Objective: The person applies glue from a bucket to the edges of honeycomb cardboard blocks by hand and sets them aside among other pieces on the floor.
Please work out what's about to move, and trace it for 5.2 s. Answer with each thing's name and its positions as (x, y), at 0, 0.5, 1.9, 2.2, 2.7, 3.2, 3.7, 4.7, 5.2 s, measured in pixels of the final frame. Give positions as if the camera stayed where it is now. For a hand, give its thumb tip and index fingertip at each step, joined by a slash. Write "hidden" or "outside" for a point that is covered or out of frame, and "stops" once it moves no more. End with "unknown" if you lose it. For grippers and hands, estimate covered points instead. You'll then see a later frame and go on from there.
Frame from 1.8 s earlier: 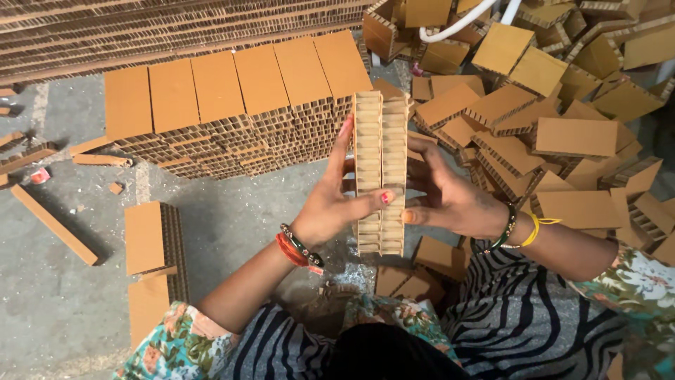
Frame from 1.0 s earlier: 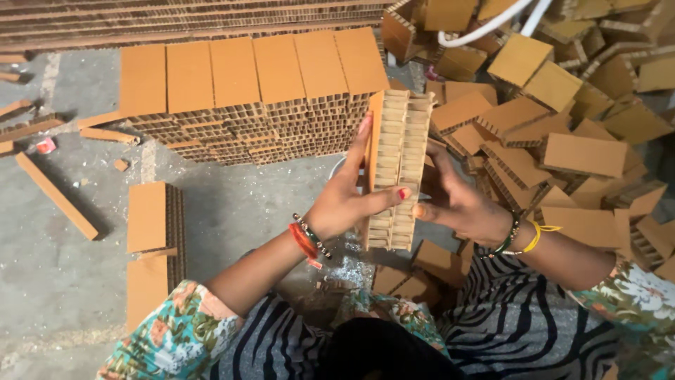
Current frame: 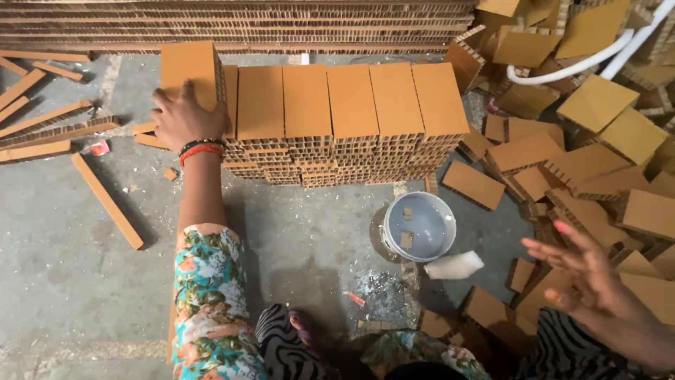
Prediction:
double-layer honeycomb cardboard block: (192, 82) (199, 91) (253, 138) stops
honeycomb cardboard block: (489, 315) (489, 315) (478, 319) (496, 330) (502, 259) (477, 245) (442, 226) (432, 218) (416, 201)
white foam glue applicator: (454, 266) (454, 266) (454, 266) (454, 266) (454, 266) (456, 268) (452, 285) (437, 209) (451, 210)
left hand: (220, 105)/(187, 83) (224, 117)/(196, 91) (500, 360)/(512, 323) (466, 325)/(467, 299) (514, 347)/(479, 227) (502, 324)/(455, 235) (456, 271)/(465, 236) (413, 243)/(455, 222) (400, 206)/(427, 191)
right hand: (548, 290)/(556, 223) (540, 297)/(542, 236) (483, 326)/(461, 290) (494, 337)/(462, 309) (549, 300)/(541, 200) (479, 270)/(459, 260) (458, 301)/(444, 278) (447, 227)/(444, 205) (465, 228)/(463, 198)

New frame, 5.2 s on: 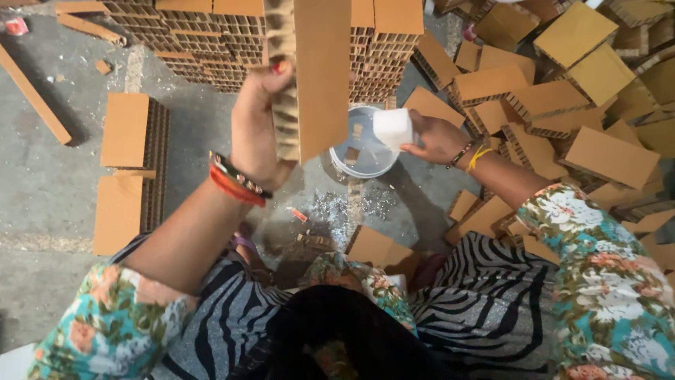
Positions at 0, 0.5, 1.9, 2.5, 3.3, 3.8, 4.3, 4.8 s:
honeycomb cardboard block: (309, 72) (302, 54) (356, 114) (365, 138) (329, 78) (357, 118) (333, 99) (326, 81)
white foam glue applicator: (392, 128) (497, 27) (477, 231) (542, 134) (492, 164) (544, 78) (470, 153) (423, 159)
left hand: (282, 69)/(321, 60) (262, 58)/(303, 60) (322, 102)/(364, 117) (350, 119)/(380, 130) (285, 60)/(338, 76) (327, 103)/(366, 117) (303, 75)/(343, 97) (288, 66)/(331, 82)
right hand: (402, 146)/(405, 115) (433, 85)/(446, 40) (434, 220)/(398, 204) (423, 150)/(422, 105) (397, 176)/(394, 155) (426, 98)/(438, 72) (418, 163)/(395, 141) (414, 167)/(401, 151)

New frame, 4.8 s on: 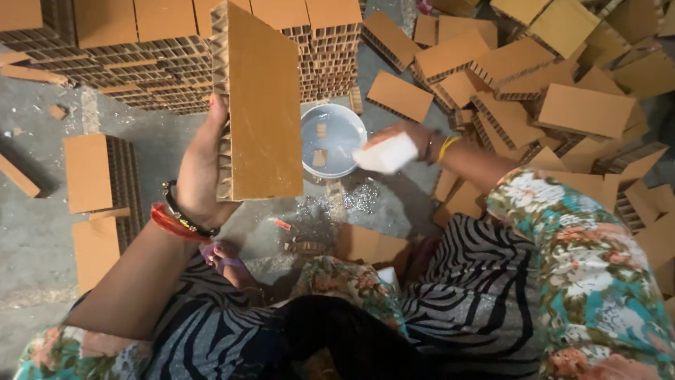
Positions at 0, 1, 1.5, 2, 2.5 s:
honeycomb cardboard block: (258, 103) (256, 97) (207, 110) (255, 117) (263, 109)
white foam glue applicator: (386, 154) (357, 195) stops
honeycomb cardboard block: (372, 246) (365, 262) (364, 253) (368, 251) (321, 144)
left hand: (215, 98)/(264, 103) (216, 101)/(257, 89) (182, 114)/(175, 59) (230, 121)/(239, 66) (274, 143)/(238, 57)
right hand: (386, 161)/(371, 149) (357, 259)/(347, 257) (379, 260)/(348, 251) (379, 247)/(363, 243) (421, 204)/(419, 85)

